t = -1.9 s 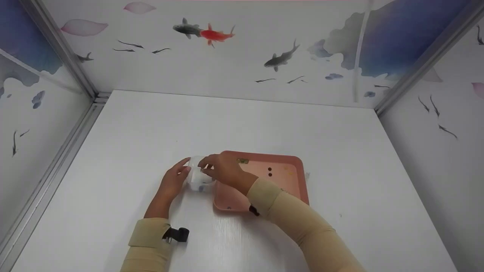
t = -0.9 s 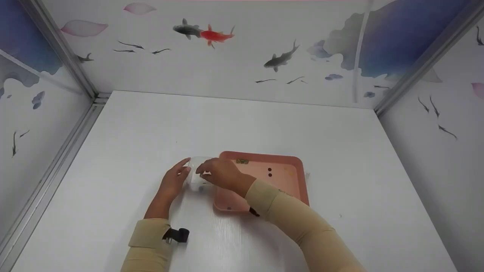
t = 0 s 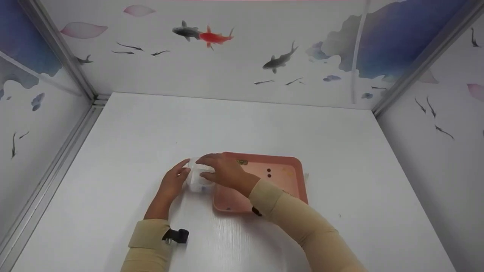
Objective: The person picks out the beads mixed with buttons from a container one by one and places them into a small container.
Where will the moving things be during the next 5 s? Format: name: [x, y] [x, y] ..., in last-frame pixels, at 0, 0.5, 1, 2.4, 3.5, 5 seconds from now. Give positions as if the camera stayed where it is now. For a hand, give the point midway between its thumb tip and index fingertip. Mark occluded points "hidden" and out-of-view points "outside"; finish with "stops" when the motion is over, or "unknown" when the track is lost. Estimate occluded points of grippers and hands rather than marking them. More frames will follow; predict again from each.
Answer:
right hand: [203, 169] [206, 162] [215, 161] [240, 149] [251, 145] [253, 148]

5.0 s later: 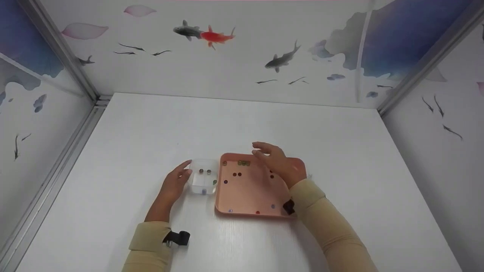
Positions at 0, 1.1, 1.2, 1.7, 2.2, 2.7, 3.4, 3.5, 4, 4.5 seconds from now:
right hand: [256, 149] [255, 154] [255, 155] [253, 157] [252, 160] stops

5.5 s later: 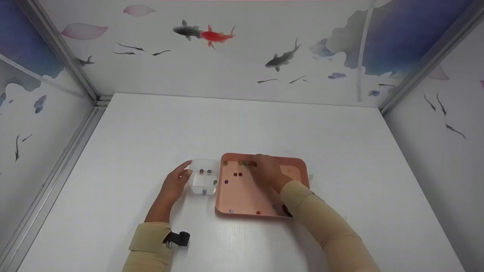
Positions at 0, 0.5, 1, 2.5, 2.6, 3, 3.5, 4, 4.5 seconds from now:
greenish clear glass bead: [248, 163] [248, 163] [248, 163] [249, 157] [249, 156] [249, 154] [249, 152] [246, 150] [244, 149]
right hand: [252, 162] [252, 161] [250, 162] [252, 157] [251, 156] [252, 153] [252, 150] [249, 149] [247, 147]

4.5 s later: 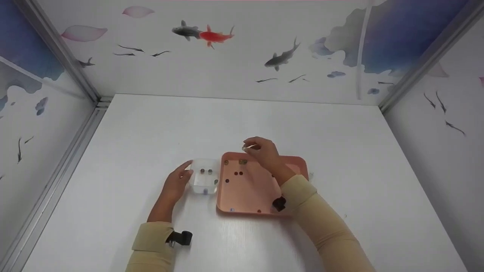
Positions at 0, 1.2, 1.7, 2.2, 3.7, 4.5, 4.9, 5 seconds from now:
greenish clear glass bead: [244, 149] [234, 149] [227, 150] [221, 153] [209, 165] [205, 171] stops
right hand: [248, 147] [238, 146] [231, 148] [224, 152] [212, 163] [208, 171] stops

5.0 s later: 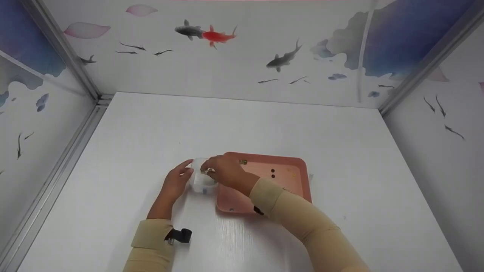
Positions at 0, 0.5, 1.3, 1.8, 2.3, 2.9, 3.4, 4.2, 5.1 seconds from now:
greenish clear glass bead: [204, 172] [201, 175] [196, 180] stops
right hand: [209, 173] [207, 169] [208, 163] [212, 161] [220, 154] [231, 148] [238, 148] [245, 147] [249, 149]

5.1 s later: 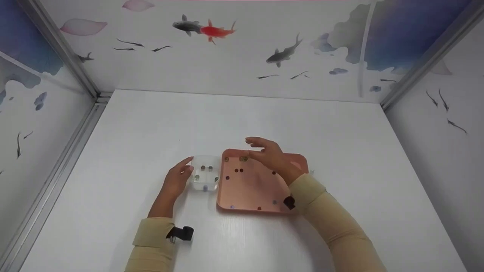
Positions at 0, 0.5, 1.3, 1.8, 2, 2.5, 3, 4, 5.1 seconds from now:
right hand: [249, 146] [252, 147] [256, 149] [253, 152] [252, 154] [251, 157] [251, 158] stops

